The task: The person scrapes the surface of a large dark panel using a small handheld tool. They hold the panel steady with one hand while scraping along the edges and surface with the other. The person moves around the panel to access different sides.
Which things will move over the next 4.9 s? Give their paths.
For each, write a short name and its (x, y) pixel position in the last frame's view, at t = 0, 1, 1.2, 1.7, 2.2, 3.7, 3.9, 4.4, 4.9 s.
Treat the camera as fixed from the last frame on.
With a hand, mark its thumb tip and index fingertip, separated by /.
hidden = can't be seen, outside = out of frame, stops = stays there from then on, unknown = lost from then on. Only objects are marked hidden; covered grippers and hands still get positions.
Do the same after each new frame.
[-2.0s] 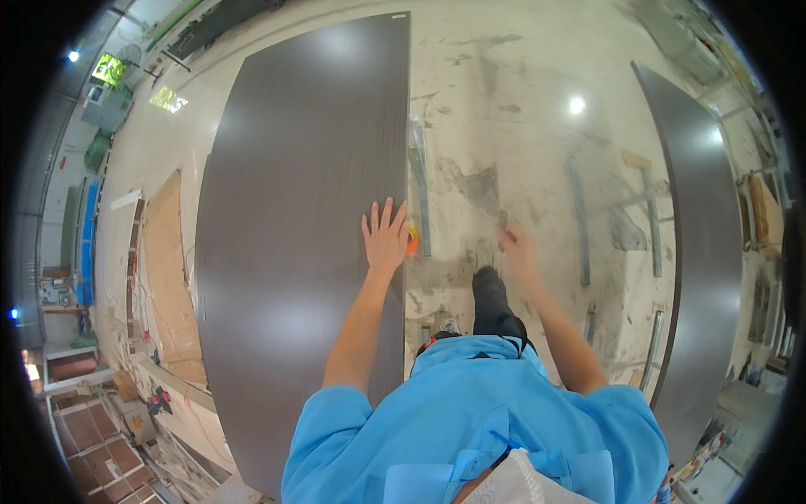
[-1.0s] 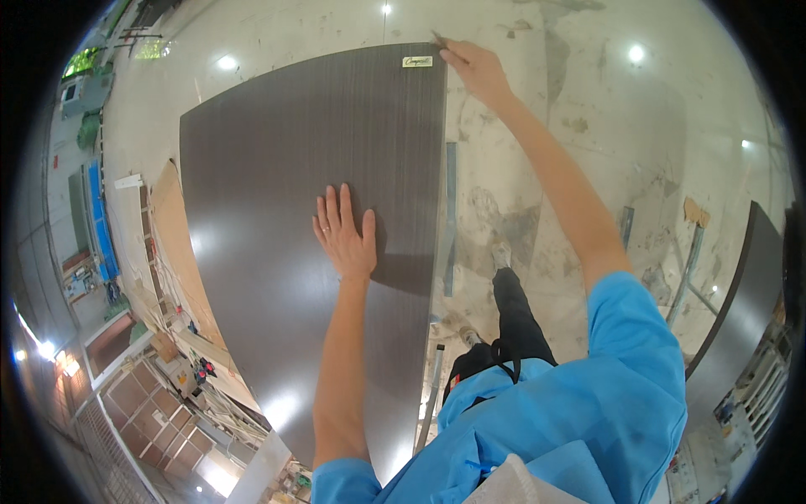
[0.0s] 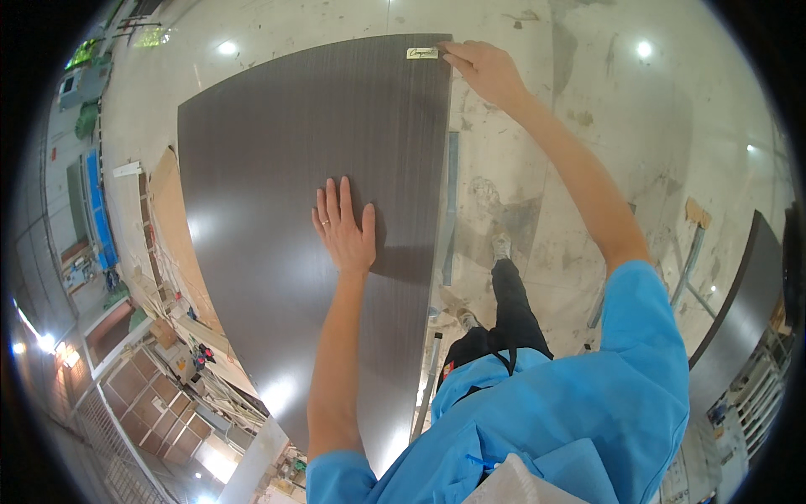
small metal scraper blade: (447, 52) (436, 208) (438, 159) (426, 294) (426, 268) (428, 297) (417, 373) (442, 229) (416, 393)
left hand: (370, 206)/(343, 179) (373, 204)/(346, 178) (372, 202)/(346, 176) (370, 200)/(344, 177) (338, 355)/(320, 349) (353, 397)/(338, 389) stops
right hand: (454, 73)/(437, 55) (447, 217)/(426, 204) (457, 169)/(445, 165) (445, 296)/(422, 281) (442, 281)/(425, 266) (432, 308)/(423, 295) (427, 375)/(414, 370) (439, 237)/(439, 220) (427, 394)/(414, 391)

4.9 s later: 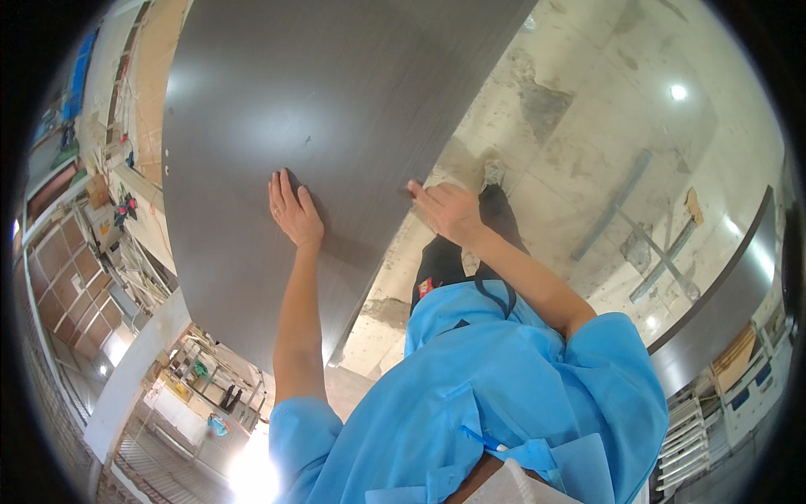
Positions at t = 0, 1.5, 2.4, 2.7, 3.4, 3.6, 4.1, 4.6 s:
small metal scraper blade: (413, 190) (463, 115) (364, 283) (413, 206) (379, 268) (379, 260) (341, 329) (343, 332)
left hand: (302, 187)/(282, 170) (291, 223)/(276, 204) (301, 239)/(288, 221) (274, 296)/(260, 284) (275, 297)/(259, 285) (275, 295)/(260, 283) (281, 310)/(270, 296) (281, 317)/(269, 305)
right hand: (428, 199)/(413, 182) (460, 131)/(460, 116) (371, 292)/(361, 284) (408, 218)/(405, 203) (382, 278)/(372, 269) (382, 266)/(374, 259) (349, 332)/(343, 325) (348, 338)/(338, 335)

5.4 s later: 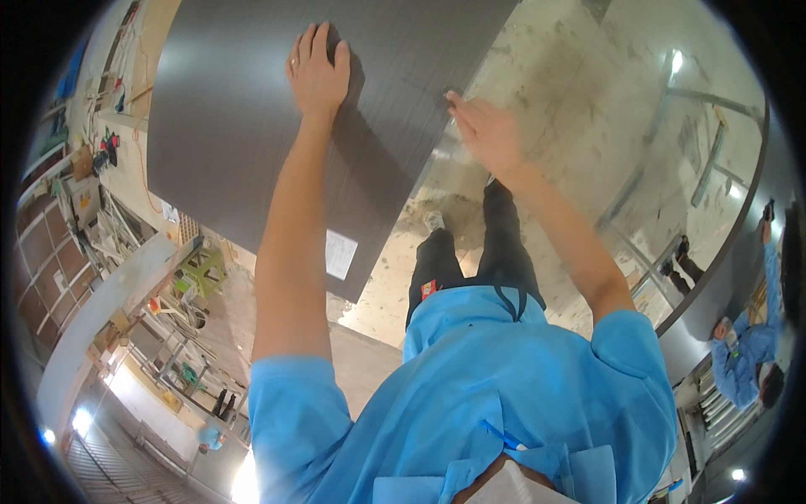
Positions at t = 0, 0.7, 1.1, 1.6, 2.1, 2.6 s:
small metal scraper blade: (452, 100) (499, 43) (439, 138) (376, 250) (455, 109) (366, 278)
left hand: (346, 45)/(325, 24) (289, 170)/(271, 148) (292, 170)/(273, 148) (298, 158)/(277, 136) unknown
right hand: (453, 113)/(451, 95) (492, 57)/(490, 44) (494, 34)/(498, 29) (381, 260)/(372, 250) (444, 122)/(447, 110) (371, 286)/(362, 276)

